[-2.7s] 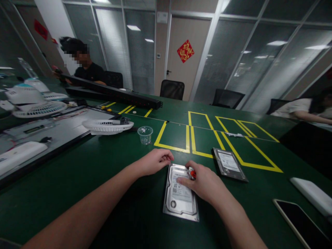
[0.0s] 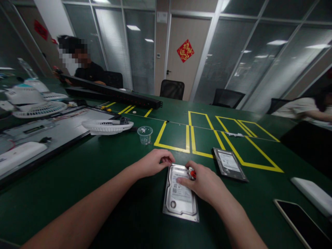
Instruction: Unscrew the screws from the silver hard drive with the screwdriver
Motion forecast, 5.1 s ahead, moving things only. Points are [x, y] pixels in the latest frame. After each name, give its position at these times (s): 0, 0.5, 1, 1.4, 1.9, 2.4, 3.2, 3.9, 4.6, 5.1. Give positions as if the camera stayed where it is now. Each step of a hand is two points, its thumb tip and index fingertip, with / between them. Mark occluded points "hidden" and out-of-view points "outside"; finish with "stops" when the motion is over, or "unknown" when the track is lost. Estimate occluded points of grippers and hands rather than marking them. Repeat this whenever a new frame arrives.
red and black screwdriver: [192, 174] [192, 173] [192, 173] [192, 174] [211, 151] [186, 137] [180, 144] [180, 144] [177, 142] [176, 142]
right hand: [180, 179]/[186, 171] [179, 178]/[186, 171] [179, 179]/[186, 171] [180, 179]/[186, 171] [197, 146]/[198, 147] [190, 122]/[185, 131] [183, 129]/[179, 138] [182, 130]/[179, 139] [181, 129]/[178, 136] [179, 129]/[173, 136]

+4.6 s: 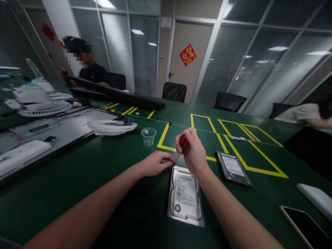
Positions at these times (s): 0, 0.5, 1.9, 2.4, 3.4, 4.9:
left hand: [174, 164]/[176, 166] [172, 163]/[175, 164] [171, 164]/[174, 165] [171, 164]/[174, 165] [171, 164]/[174, 165] [176, 181]/[175, 168]

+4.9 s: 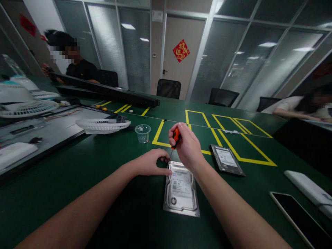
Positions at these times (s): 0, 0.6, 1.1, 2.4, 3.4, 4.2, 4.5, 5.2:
right hand: [179, 123]/[174, 131] [180, 122]/[175, 131] [179, 124]/[173, 131] [183, 120]/[177, 131] [178, 122]/[175, 132] [180, 121]/[177, 134] [179, 121]/[178, 132] [179, 124]/[177, 138]

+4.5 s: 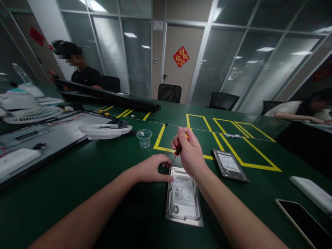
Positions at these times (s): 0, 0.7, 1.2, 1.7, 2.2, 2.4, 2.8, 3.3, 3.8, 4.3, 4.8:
right hand: [180, 127]/[179, 138] [180, 130]/[179, 144] [179, 128]/[178, 138] [180, 129]/[178, 138] [186, 126]/[179, 140] [182, 127]/[175, 139] [176, 130]/[176, 139] [178, 131]/[175, 138] [178, 130]/[175, 136] [179, 129]/[175, 136] [178, 130]/[172, 136]

